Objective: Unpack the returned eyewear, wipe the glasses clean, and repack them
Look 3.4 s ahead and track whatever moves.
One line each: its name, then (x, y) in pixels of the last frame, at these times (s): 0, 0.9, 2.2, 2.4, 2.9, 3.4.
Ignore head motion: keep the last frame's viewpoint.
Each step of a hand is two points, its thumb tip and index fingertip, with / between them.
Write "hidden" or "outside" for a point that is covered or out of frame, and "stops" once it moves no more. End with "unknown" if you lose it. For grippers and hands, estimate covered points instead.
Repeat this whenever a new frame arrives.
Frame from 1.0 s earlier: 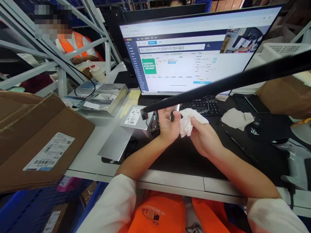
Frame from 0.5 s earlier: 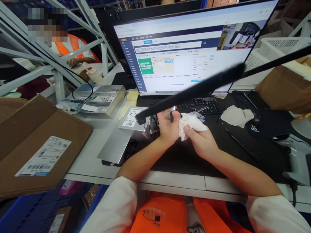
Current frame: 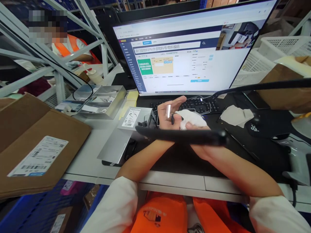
white wiping tissue: (191, 120) (185, 124) (186, 129) (186, 130) (187, 128) (187, 127)
left hand: (177, 116)/(174, 105) (168, 112)/(167, 102) (170, 115)/(170, 100) (171, 113)/(170, 101) (171, 114)/(170, 102) (171, 111)/(168, 102)
right hand: (185, 122)/(182, 115) (181, 122)/(179, 122) (179, 130)/(179, 127) (179, 129)/(179, 127) (181, 127)/(179, 122) (181, 126)/(180, 120)

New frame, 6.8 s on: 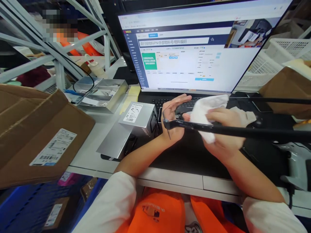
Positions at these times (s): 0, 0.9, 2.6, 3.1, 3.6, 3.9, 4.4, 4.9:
black-armed clear glasses: (185, 115) (183, 102) (173, 111) (177, 113) (177, 107) (183, 113) (187, 114) (189, 113)
white wiping tissue: hidden (194, 109) (281, 97) (273, 98) (268, 98) (267, 99) (265, 99) (254, 104)
left hand: (188, 116)/(181, 102) (185, 106)/(177, 100) (173, 113)/(172, 97) (178, 115)/(177, 99) (179, 104)/(187, 98) (186, 109)/(189, 100) (190, 112)/(191, 99) (191, 113)/(189, 99)

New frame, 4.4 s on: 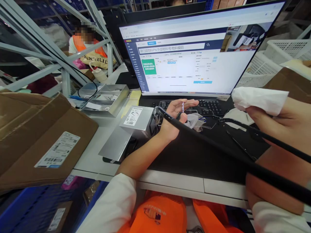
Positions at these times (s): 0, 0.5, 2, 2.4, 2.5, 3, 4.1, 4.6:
black-armed clear glasses: (184, 116) (186, 116) (181, 103) (180, 95) (176, 96) (187, 94) (174, 92) (138, 93)
white wiping tissue: (259, 100) (249, 106) hidden hidden hidden hidden hidden hidden
left hand: (186, 114)/(187, 102) (187, 116)/(185, 102) (185, 103)/(178, 97) (176, 99)/(172, 95) (174, 98)/(169, 95) (183, 102)/(178, 99) (175, 99)/(168, 97) (142, 95)/(137, 89)
right hand: (246, 108)/(243, 97) (244, 108)/(237, 100) unknown

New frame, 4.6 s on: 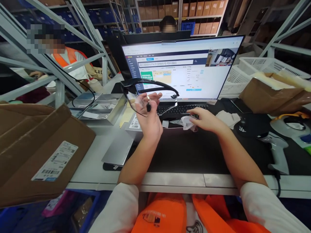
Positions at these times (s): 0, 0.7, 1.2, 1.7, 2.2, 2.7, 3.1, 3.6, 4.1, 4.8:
black-armed clear glasses: (150, 98) (187, 97) (186, 98) (157, 96) (175, 100) (181, 105) (205, 130) (180, 103) (184, 107) (190, 119)
narrow translucent temple sleeve: (166, 124) (166, 124) (166, 124) (166, 125) (207, 100) (188, 108) (201, 133) (240, 101) (246, 101) (235, 108)
left hand: (155, 99)/(147, 96) (182, 105)/(175, 101) (182, 105)/(175, 103) (155, 99)/(148, 95) (170, 100)/(171, 98) (178, 104)/(184, 102) (203, 129)/(205, 124) (178, 105)/(173, 97) (178, 107)/(174, 96) (184, 113)/(181, 101)
right hand: (191, 118)/(186, 113) (219, 99)/(211, 100) (204, 102)/(202, 106) (169, 128)/(164, 123) (209, 94)/(205, 96) (198, 116)/(191, 115) (195, 115)/(192, 118) (222, 103)/(224, 104) (231, 102)/(229, 103) (220, 107)/(217, 111)

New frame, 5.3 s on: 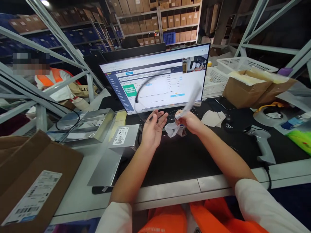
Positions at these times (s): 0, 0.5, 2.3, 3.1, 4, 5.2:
black-armed clear glasses: (159, 111) (169, 111) (147, 105) (177, 137) (171, 127) (180, 120)
white translucent protective bag: (172, 129) (172, 129) (204, 126) (187, 136) (171, 117) (184, 127)
narrow translucent temple sleeve: (190, 102) (175, 115) (151, 103) hidden hidden hidden
left hand: (156, 114)/(158, 112) (167, 118)/(162, 113) (151, 115)/(146, 109) (175, 139)/(176, 122) (171, 130)/(160, 125) (176, 133)/(178, 131)
right hand: (176, 115)/(179, 117) (184, 115)/(179, 112) (213, 129)/(215, 127) (184, 126)/(192, 127) (170, 129)/(175, 136) (182, 114)/(186, 122)

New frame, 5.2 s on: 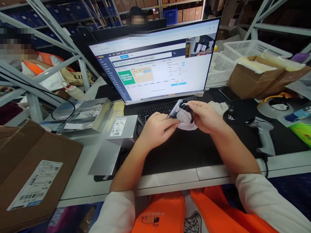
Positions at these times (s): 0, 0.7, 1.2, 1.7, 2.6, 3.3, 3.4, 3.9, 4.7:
black-armed clear glasses: (181, 111) (178, 115) (175, 119) hidden hidden hidden hidden hidden hidden
white translucent protective bag: (186, 118) (178, 124) (175, 136) (173, 131) (208, 113) (204, 125) (200, 126) (244, 107) (191, 124)
grey pouch with blue drawstring: hidden hidden hidden hidden (182, 119) (175, 125) (175, 127) (183, 130) (170, 121)
left hand: (176, 124)/(179, 123) (167, 124)/(166, 126) (166, 126)/(164, 130) (164, 124)/(161, 128) (187, 125)/(184, 122) (165, 123)/(169, 122) (168, 124)/(170, 123) (176, 131)/(184, 119) (172, 128)/(178, 109)
right hand: (185, 104)/(187, 113) (183, 109)/(192, 118) (174, 115)/(183, 122) (178, 109)/(188, 119) (195, 103)/(196, 109) (190, 121)/(179, 121) (188, 123)/(182, 125) (202, 105)/(200, 109) (197, 127)/(186, 128)

